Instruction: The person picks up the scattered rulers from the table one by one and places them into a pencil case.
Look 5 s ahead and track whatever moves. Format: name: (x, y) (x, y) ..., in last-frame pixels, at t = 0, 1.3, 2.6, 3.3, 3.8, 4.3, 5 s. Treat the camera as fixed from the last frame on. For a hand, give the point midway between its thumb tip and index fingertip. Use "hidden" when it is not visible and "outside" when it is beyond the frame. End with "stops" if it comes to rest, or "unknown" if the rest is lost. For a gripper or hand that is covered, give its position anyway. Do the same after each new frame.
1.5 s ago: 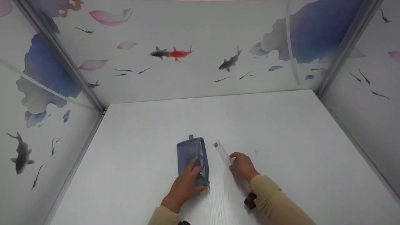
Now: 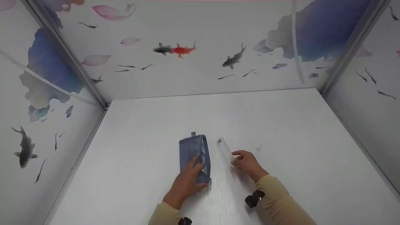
clear plastic ruler: (228, 155) (219, 157) (211, 157) (207, 158) (205, 158) (205, 158) hidden
right hand: (234, 159) (225, 160) (216, 159) (212, 161) (211, 160) (211, 160) (220, 158)

